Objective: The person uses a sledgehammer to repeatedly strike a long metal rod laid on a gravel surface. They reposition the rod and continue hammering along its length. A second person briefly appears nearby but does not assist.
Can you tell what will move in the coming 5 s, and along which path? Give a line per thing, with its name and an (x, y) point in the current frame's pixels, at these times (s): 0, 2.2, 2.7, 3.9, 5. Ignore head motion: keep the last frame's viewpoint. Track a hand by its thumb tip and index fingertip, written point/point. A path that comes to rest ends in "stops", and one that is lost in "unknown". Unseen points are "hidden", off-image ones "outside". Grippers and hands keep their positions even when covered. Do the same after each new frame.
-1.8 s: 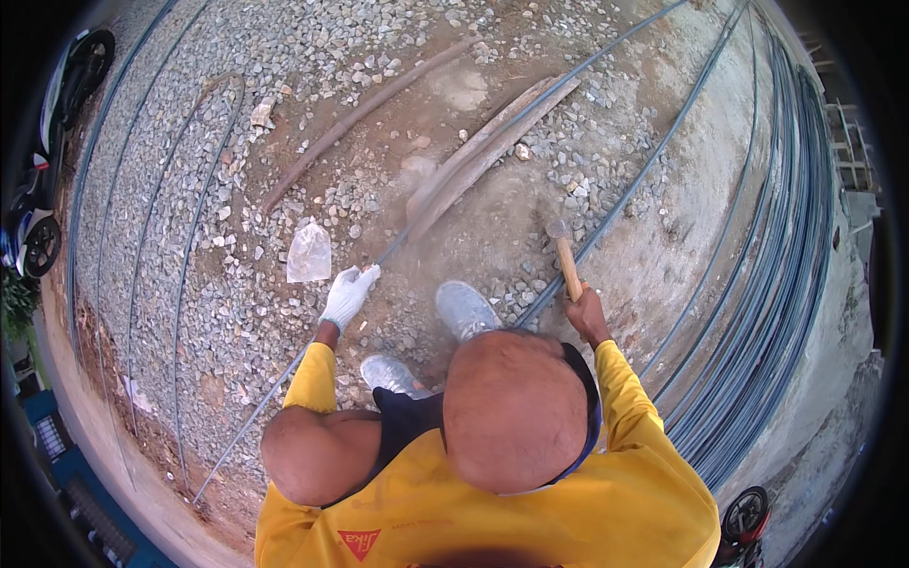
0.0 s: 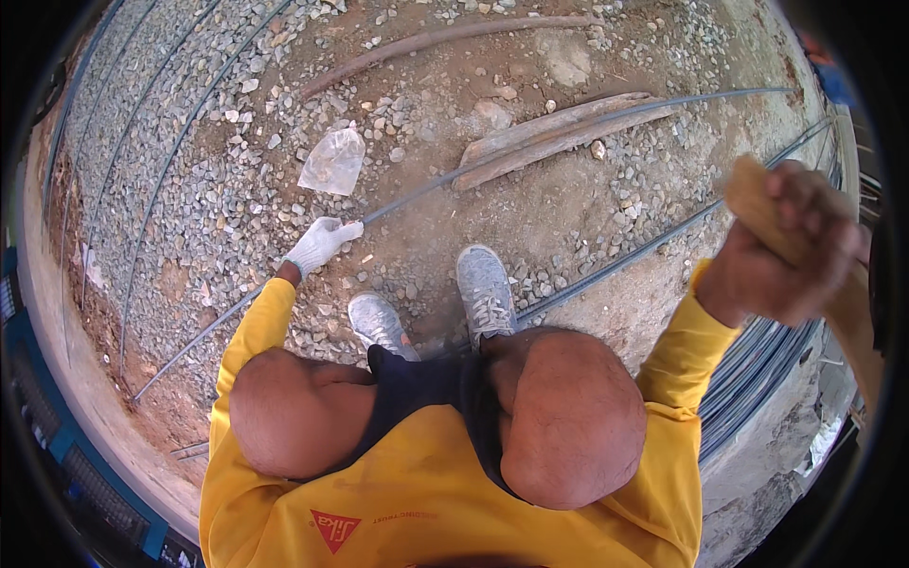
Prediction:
wooden-handled sledgehammer: (831, 291) (595, 202) (875, 299) (859, 162) (569, 305)
left hand: (363, 227)/(350, 244) (365, 207)/(334, 177) (364, 204)/(336, 171) (359, 209)/(331, 178) (306, 266)/(298, 262)
right hand: (815, 253)/(807, 180) (557, 227)/(561, 225) unknown

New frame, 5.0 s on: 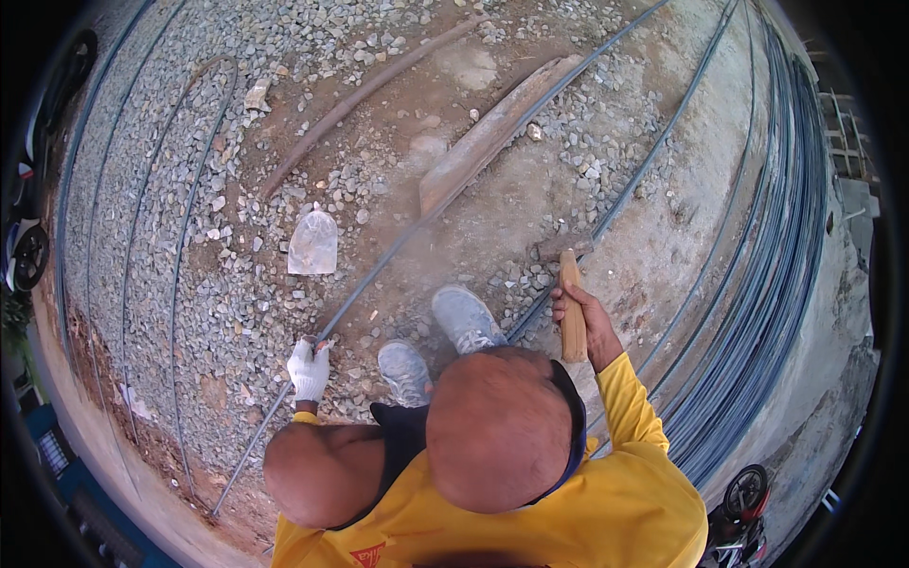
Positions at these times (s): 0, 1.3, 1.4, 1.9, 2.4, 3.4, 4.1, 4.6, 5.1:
wooden-handled sledgehammer: (571, 284) (592, 165) (528, 198) (542, 247) (534, 255) (743, 131) (556, 101) (530, 163) (785, 73)
long steel rebar rod: (405, 237) (399, 252) (398, 264) (407, 256) (400, 232) (406, 239) (405, 235) (404, 236) (402, 241)
left hand: (326, 342)/(318, 341) (329, 351)/(321, 351) (335, 352)/(325, 353) (337, 357)/(325, 359) (334, 319)/(319, 320) (335, 320)/(331, 337) (335, 323)/(334, 332) (334, 323)/(332, 340) (332, 325)/(333, 341)
right hand: (565, 282)/(558, 283) (533, 178)/(541, 167) (510, 231)/(516, 225) (537, 287)/(545, 282) (537, 287)/(548, 279) (680, 162)/(681, 127) (529, 166)/(537, 151) (480, 163)/(488, 151) (708, 38)/(700, 8)

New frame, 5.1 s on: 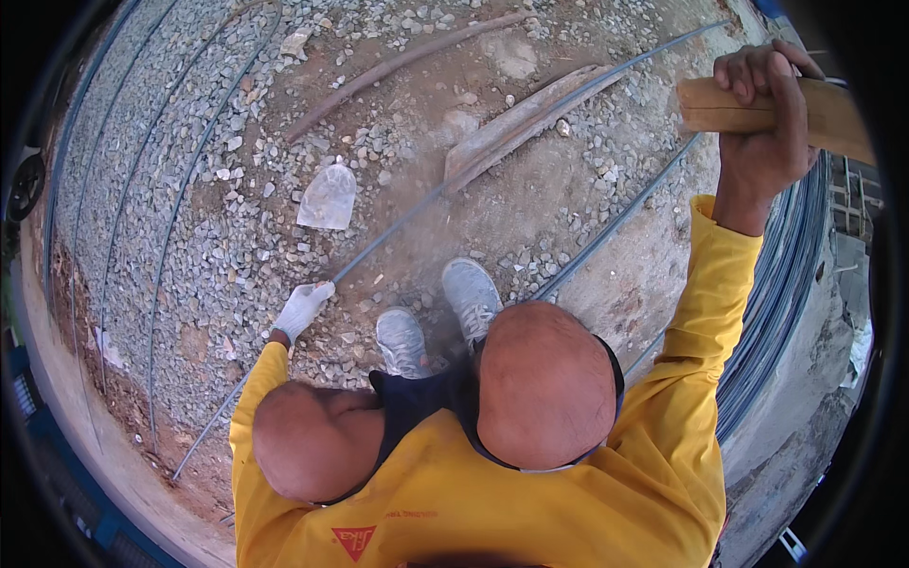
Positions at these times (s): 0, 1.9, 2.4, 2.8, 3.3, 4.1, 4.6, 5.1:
wooden-handled sledgehammer: (810, 114) hidden (674, 164) (616, 150) (541, 237) (552, 227) (735, 116) (584, 192)
left hand: (332, 285)/(329, 302) (327, 289)/(314, 307) (325, 286)/(310, 306) (323, 287)/(308, 305) (329, 295)/(317, 308) (332, 306)/(321, 321) (332, 300)/(321, 308) (331, 304)/(321, 309)

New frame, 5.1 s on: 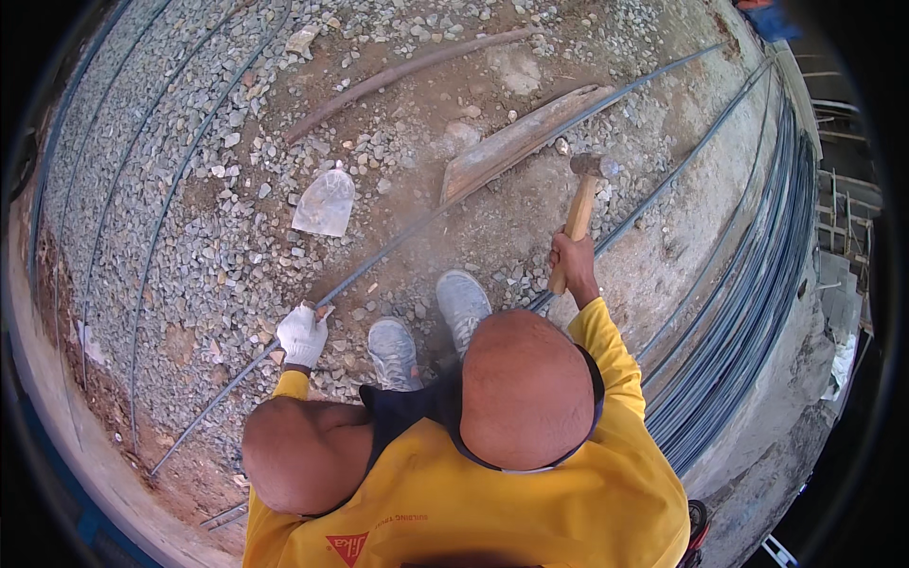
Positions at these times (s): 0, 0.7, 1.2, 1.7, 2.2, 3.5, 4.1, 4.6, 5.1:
wooden-handled sledgehammer: (579, 210) (575, 262) (578, 259) (600, 230) (722, 214) (776, 165) (560, 226) (528, 256) (531, 257)
left hand: (322, 310)/(311, 314) (318, 292)/(307, 302) (357, 276)/(340, 284) (350, 277)/(328, 291) (355, 291)/(327, 296) (353, 289)/(326, 297) (346, 288)/(327, 296) (349, 302)/(336, 300) (350, 277)/(343, 291)
right hand: (550, 236)/(552, 237) (560, 286)/(563, 287) (563, 288)/(565, 290) (580, 260)/(581, 252) (663, 177)/(654, 153) (724, 171)/(712, 140) (545, 262)/(545, 261) (531, 293)/(541, 287) (531, 293)/(541, 287)

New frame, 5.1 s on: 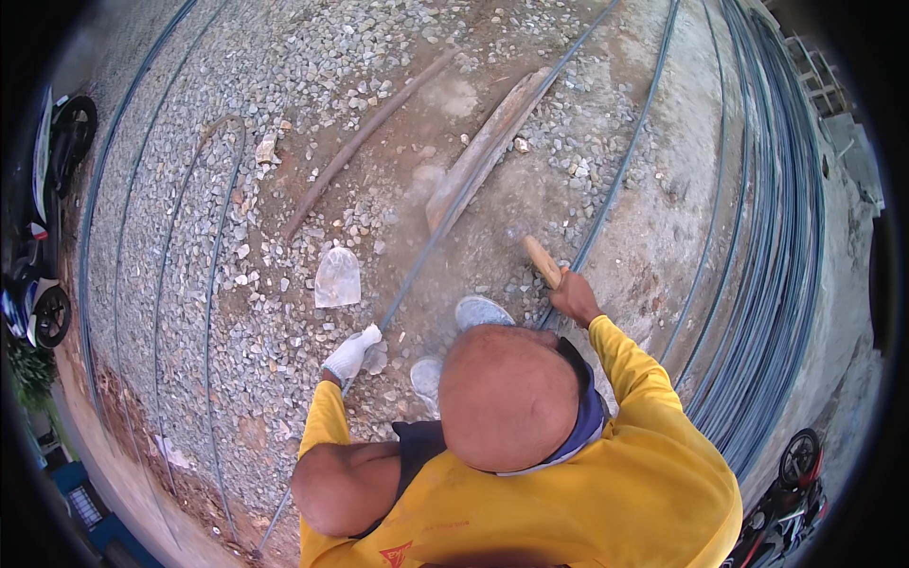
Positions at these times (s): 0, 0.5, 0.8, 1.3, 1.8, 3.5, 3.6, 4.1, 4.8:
wooden-handled sledgehammer: (540, 258) (547, 241) (717, 66) (536, 160) hidden (580, 242) (585, 243) (581, 233) (504, 269)
long steel rebar rod: (423, 256) (427, 252) (421, 257) (423, 258) (424, 261) (444, 266) (459, 276) (463, 307) (461, 302)
left hand: (381, 334)/(380, 348) (375, 335)/(367, 351) (373, 337)/(364, 352) (375, 338)/(365, 354) (373, 341)/(362, 359) (397, 367)/(390, 374) (416, 368)/(406, 372) (431, 388)/(435, 408) (405, 353)/(425, 384)
right hand: (551, 291)/(561, 283) (553, 280)/(558, 269) (672, 106)/(656, 82) (520, 199)/(522, 196) unknown

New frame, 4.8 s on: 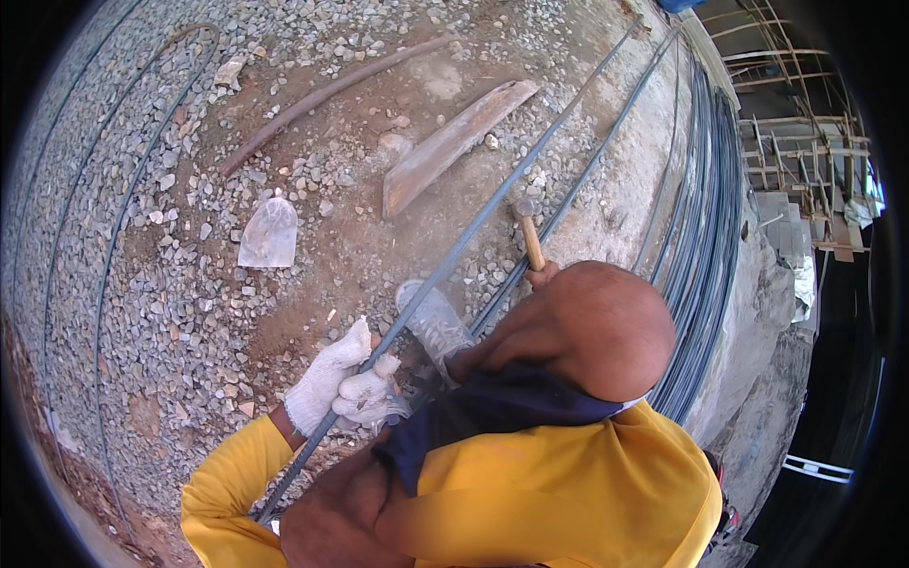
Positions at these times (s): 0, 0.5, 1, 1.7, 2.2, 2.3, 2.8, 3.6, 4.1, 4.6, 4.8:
wooden-handled sledgehammer: (531, 239) (520, 241) (500, 231) (643, 124) (522, 142) (551, 128) (549, 185) (580, 123) (531, 129) (512, 207) (513, 205)
long steel rebar rod: (438, 275) (385, 222) (374, 218) (365, 226) (364, 233) (365, 230) (364, 219) (366, 230) (352, 245) (355, 253) (358, 240)
left hand: (361, 328)/(384, 367) (314, 303)/(308, 314) (312, 299)/(306, 307) (270, 343)/(260, 352) (275, 344)/(272, 357) (274, 343)/(270, 356) (266, 340)/(251, 358) (275, 350)/(263, 360) (261, 367)/(253, 370) (264, 363)/(255, 363) (291, 326)/(281, 321)
right hand: (521, 371)/(497, 353) (507, 381)/(470, 363) (494, 373)/(461, 350) (612, 152)/(615, 146) (503, 173)/(509, 173) (528, 158)/(533, 157) (524, 211)/(525, 211) (537, 144)/(540, 146) (508, 152)/(511, 154) (499, 224)/(499, 224) (498, 232)/(498, 230)

